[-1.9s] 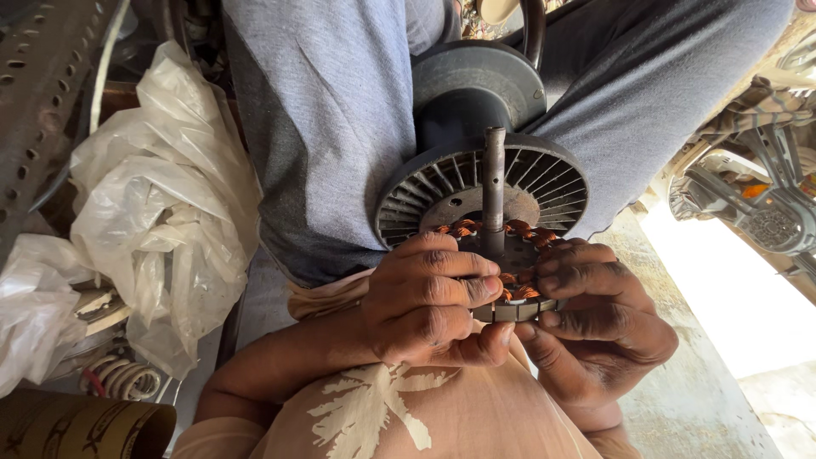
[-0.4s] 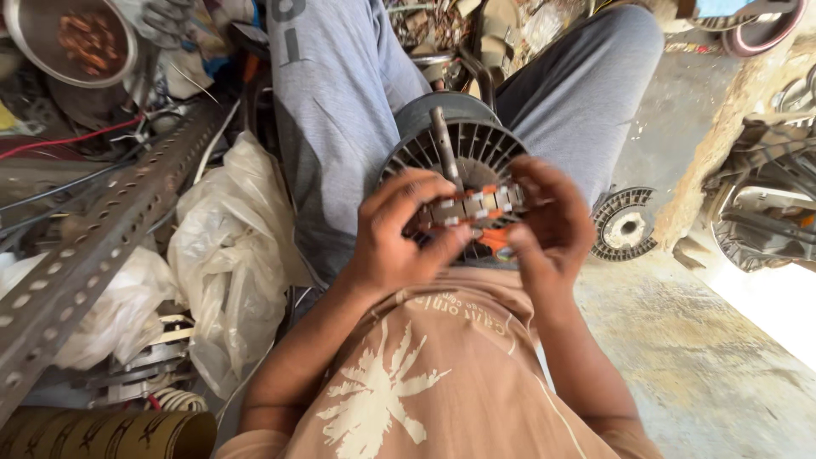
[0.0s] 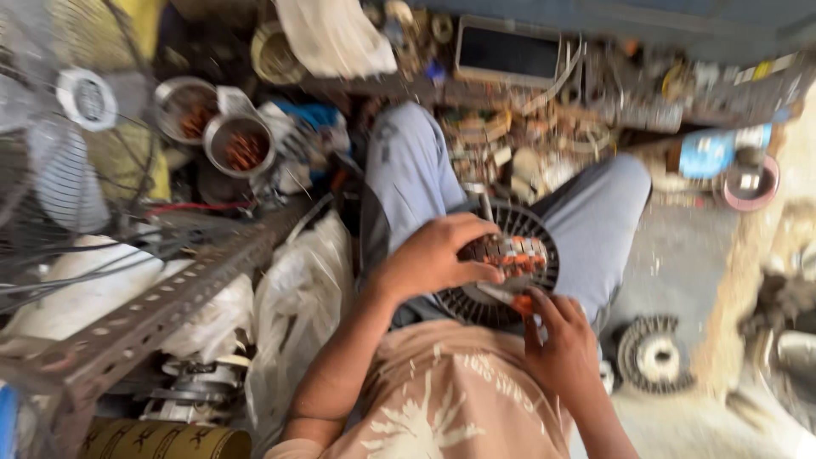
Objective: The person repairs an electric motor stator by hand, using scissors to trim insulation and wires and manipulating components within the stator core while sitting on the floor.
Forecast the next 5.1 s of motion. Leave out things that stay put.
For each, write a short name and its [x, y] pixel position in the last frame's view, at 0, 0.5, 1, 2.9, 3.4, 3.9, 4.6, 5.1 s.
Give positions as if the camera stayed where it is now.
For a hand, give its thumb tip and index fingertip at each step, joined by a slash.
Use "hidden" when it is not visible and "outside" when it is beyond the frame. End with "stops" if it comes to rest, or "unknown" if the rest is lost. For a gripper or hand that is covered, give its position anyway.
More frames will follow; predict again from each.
copper-wound motor stator with shaft: [505, 252] [478, 216] stops
large white insulation paper sheet: [334, 36] [352, 13] outside hidden hidden hidden hidden hidden
left hand: [495, 278]/[492, 234] [359, 61]/[342, 40] [331, 33]/[319, 15] unknown
right hand: [534, 321]/[532, 291] [573, 305]/[578, 285] [350, 45]/[348, 48] unknown

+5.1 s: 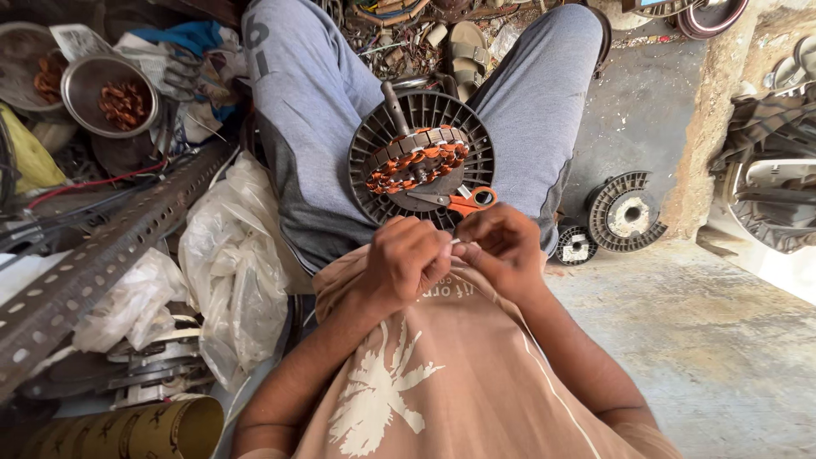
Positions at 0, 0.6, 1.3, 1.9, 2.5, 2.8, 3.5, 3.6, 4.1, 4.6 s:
orange-handled scissors: [459, 201] [450, 201] [450, 277] [440, 273] [440, 276] [440, 277] [445, 281] [439, 278] [434, 272] [431, 275]
small white insulation paper piece: [455, 241] [409, 225] [410, 234] [411, 243] stops
small white insulation paper piece: [514, 208] [516, 189] [471, 193] stops
left hand: [450, 246]/[442, 244] [406, 221]/[401, 230] [407, 231]/[398, 235] [408, 237]/[397, 244] [405, 242]/[396, 247] [406, 241]/[397, 247] [409, 243]/[401, 250] [411, 244]/[401, 254] [407, 240]/[405, 238] [409, 245]/[403, 250]
right hand: [461, 250]/[478, 236] [473, 218]/[465, 185] [453, 316]/[439, 276] [449, 309]/[430, 271] [452, 307]/[431, 275] [454, 306]/[428, 277] [452, 313]/[435, 267] [444, 318]/[429, 275] [450, 309]/[437, 270] [440, 313]/[432, 278]

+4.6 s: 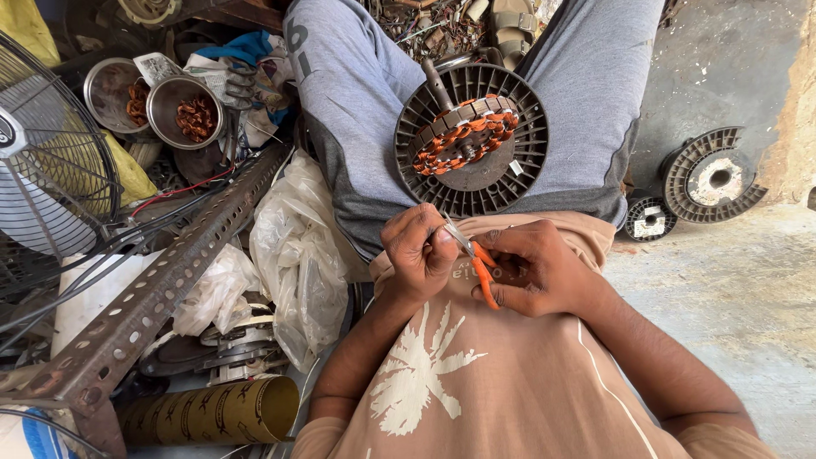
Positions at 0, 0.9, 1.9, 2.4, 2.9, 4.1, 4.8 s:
copper-wound motor stator with shaft: [465, 134] [465, 134] [465, 134] [465, 134] [465, 134] [461, 155] [459, 153]
orange-handled scissors: [474, 256] [481, 256] [526, 165] [511, 157] stops
small white insulation paper piece: [449, 227] [447, 222] [442, 203] [448, 219] hidden [455, 157] [453, 152]
left hand: [449, 227]/[444, 233] [448, 222]/[442, 233] [452, 206]/[436, 204] [457, 224]/[442, 218] [464, 259]/[459, 257] [448, 180]/[445, 163] [457, 174]/[445, 154]
right hand: [488, 295]/[476, 260] [503, 291]/[492, 266] [531, 188]/[538, 179] [462, 223]/[456, 205] [470, 260]/[457, 239] [466, 148]/[460, 142] [455, 149]/[448, 142]

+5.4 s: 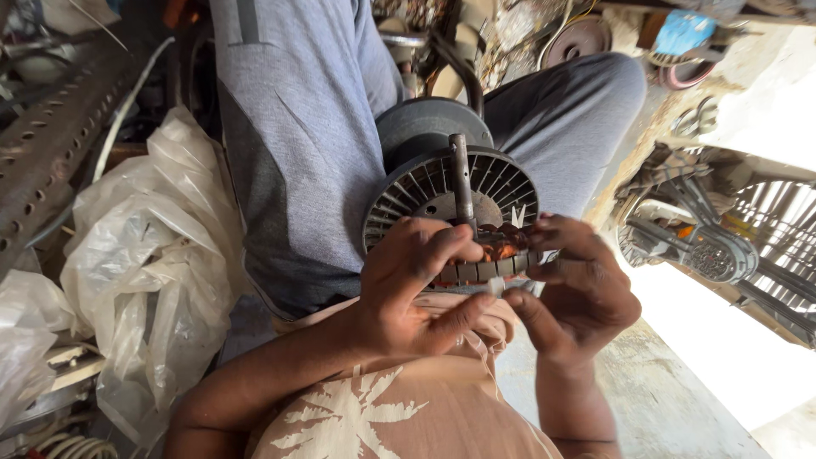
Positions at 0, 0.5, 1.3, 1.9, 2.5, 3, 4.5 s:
copper-wound motor stator with shaft: [474, 258] [474, 235] [481, 255] [474, 250] [478, 248] [499, 267] [484, 262]
small white insulation paper piece: [496, 286] [498, 272] hidden hidden hidden hidden [503, 308]
left hand: [490, 299]/[464, 226] [495, 271]/[471, 218] [493, 277]/[507, 242] [487, 276]/[497, 234] [485, 273]/[493, 234] [502, 283]/[513, 239] [467, 294]/[439, 241]
right hand: [512, 289]/[533, 272] [504, 268]/[554, 271] [503, 289]/[515, 242] [504, 250]/[495, 244] [579, 193]/[566, 194] [439, 289]/[442, 280] [513, 310]/[519, 317]

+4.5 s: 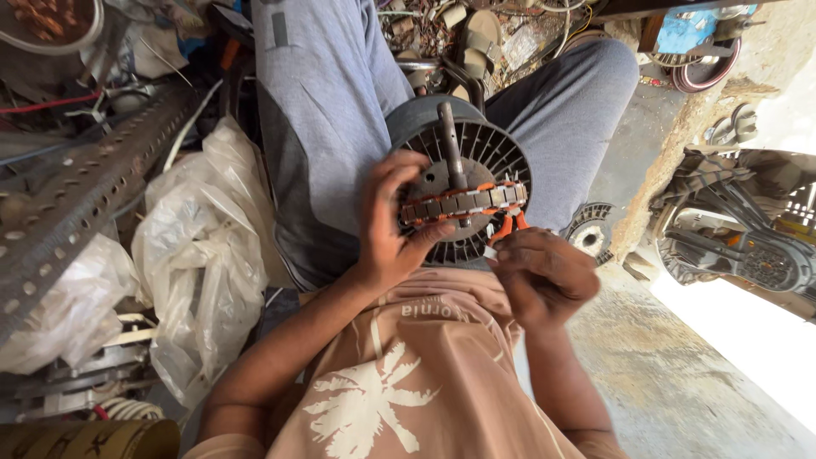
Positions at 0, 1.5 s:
left hand: [449, 228]/[422, 186] [490, 294]/[479, 271]
right hand: [499, 256]/[503, 258] [488, 282]/[489, 284]

